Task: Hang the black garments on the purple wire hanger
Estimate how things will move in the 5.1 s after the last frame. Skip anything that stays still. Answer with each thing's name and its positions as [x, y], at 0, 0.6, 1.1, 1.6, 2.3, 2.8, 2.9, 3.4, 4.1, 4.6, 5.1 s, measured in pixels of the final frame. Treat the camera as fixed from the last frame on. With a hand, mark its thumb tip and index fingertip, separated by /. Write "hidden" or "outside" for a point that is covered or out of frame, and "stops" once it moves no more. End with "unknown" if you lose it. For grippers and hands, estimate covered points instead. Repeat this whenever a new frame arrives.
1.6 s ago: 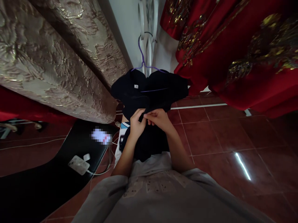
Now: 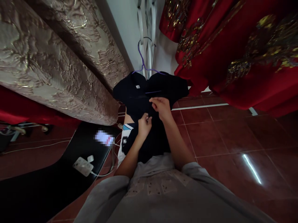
black garment: [148, 108] [149, 114] [148, 117] [148, 117] [154, 127] [150, 130] [151, 131] [150, 120] [149, 120] [150, 113] [151, 113]
left hand: [151, 117]/[150, 116] [146, 90]/[145, 84] [119, 92]/[120, 94] [128, 108]/[129, 107] [156, 103]/[153, 105] [146, 130]/[145, 132] [145, 137]/[142, 136] [119, 115]/[119, 113] [119, 96]/[121, 96] [115, 84]/[118, 81] [124, 82]/[125, 81]
right hand: [151, 98]/[150, 100] [148, 83]/[150, 89] [144, 104]/[146, 108] [156, 106]/[156, 108] [155, 108]/[147, 112] [164, 130]/[176, 133] [175, 132]/[187, 135] [171, 86]/[164, 77] [154, 96]/[157, 100] [179, 90]/[179, 92] unknown

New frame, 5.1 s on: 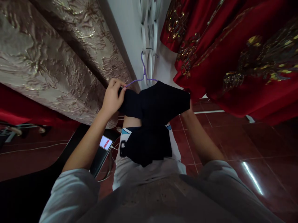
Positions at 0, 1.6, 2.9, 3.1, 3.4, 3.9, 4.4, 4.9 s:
black garment: [151, 118] [145, 108] [149, 106] [149, 106] [149, 107] [149, 107] [150, 104] [152, 105]
purple wire hanger: [145, 77] [154, 47] [156, 55] stops
left hand: [127, 88]/[127, 87] [118, 97]/[120, 91] [143, 106]/[131, 98] [137, 99]/[133, 95] [142, 99]/[136, 95] [141, 99]/[137, 91] [150, 114]/[149, 109] [148, 116]/[145, 113]

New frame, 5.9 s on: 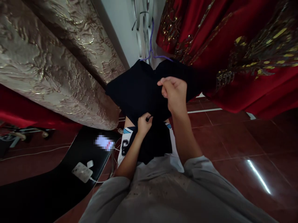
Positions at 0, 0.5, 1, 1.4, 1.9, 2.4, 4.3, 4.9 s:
black garment: [149, 105] [150, 109] [149, 108] [153, 114] [155, 117] [155, 116] [151, 129] [147, 120]
left hand: [152, 116]/[151, 118] [150, 83]/[147, 82] [112, 95]/[115, 99] [136, 112]/[136, 114] [147, 106]/[149, 106] [143, 103]/[144, 102] unknown
right hand: [159, 81]/[156, 88] [156, 81]/[155, 90] [151, 106]/[151, 110] [163, 104]/[161, 106] [156, 103]/[161, 88] [154, 113]/[155, 114] [155, 115]/[156, 115] [160, 89]/[160, 90]

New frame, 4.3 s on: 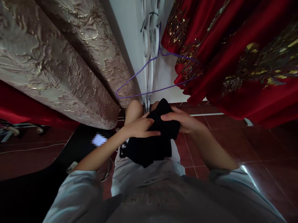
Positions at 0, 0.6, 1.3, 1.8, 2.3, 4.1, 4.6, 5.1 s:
black garment: [154, 133] [148, 122] [152, 114] [158, 110] [156, 108] hidden [141, 114] [151, 99]
purple wire hanger: [159, 55] [159, 55] [159, 55] [157, 55] [155, 57] hidden hidden [144, 36]
right hand: [159, 119]/[160, 118] [163, 90]/[163, 92] [185, 81]/[192, 67] [206, 68]/[200, 78] [202, 74]/[187, 86] [154, 106]/[156, 83] [178, 78]/[171, 80] [210, 57]/[207, 69]

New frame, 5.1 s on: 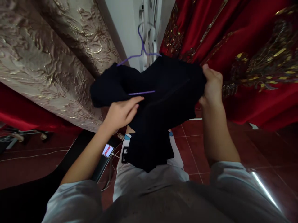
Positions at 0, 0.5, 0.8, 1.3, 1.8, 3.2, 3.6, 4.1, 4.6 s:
black garment: [151, 105] [153, 114] [153, 112] [155, 112] [153, 112] [152, 115] [157, 122] [156, 130] [154, 134]
purple wire hanger: [143, 53] [149, 70] stops
left hand: [136, 107]/[140, 98] [144, 114]/[144, 110] [150, 127]/[154, 131] [143, 126]/[140, 123] [148, 124]/[150, 123] [96, 94]/[106, 96] [147, 112]/[148, 112] [161, 118]/[163, 118] [149, 129]/[144, 126]
right hand: [205, 65]/[203, 76] [190, 104]/[193, 104] [150, 117]/[151, 126] [149, 119]/[154, 131] [149, 120]/[150, 125] [143, 111]/[146, 117] [183, 108]/[179, 116] [161, 115]/[155, 115] [160, 115]/[164, 113]

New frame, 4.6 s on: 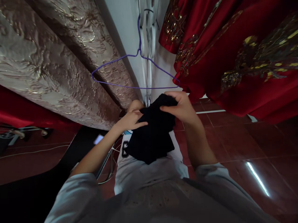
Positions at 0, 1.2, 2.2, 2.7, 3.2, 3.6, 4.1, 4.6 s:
black garment: [153, 129] [144, 116] [151, 109] [154, 104] [151, 124] [136, 138] [144, 99] [144, 102]
purple wire hanger: [140, 55] [140, 55] [142, 56] [144, 57] [113, 75] [115, 109] [165, 42] [151, 51]
left hand: [147, 123]/[142, 121] [100, 93]/[103, 94] [114, 64]/[113, 67] [117, 73]/[117, 78] [118, 75]/[121, 79] [137, 113]/[128, 116] [112, 98]/[124, 97] [131, 104]/[130, 100]
right hand: [159, 109]/[162, 107] [159, 92]/[167, 97] unknown

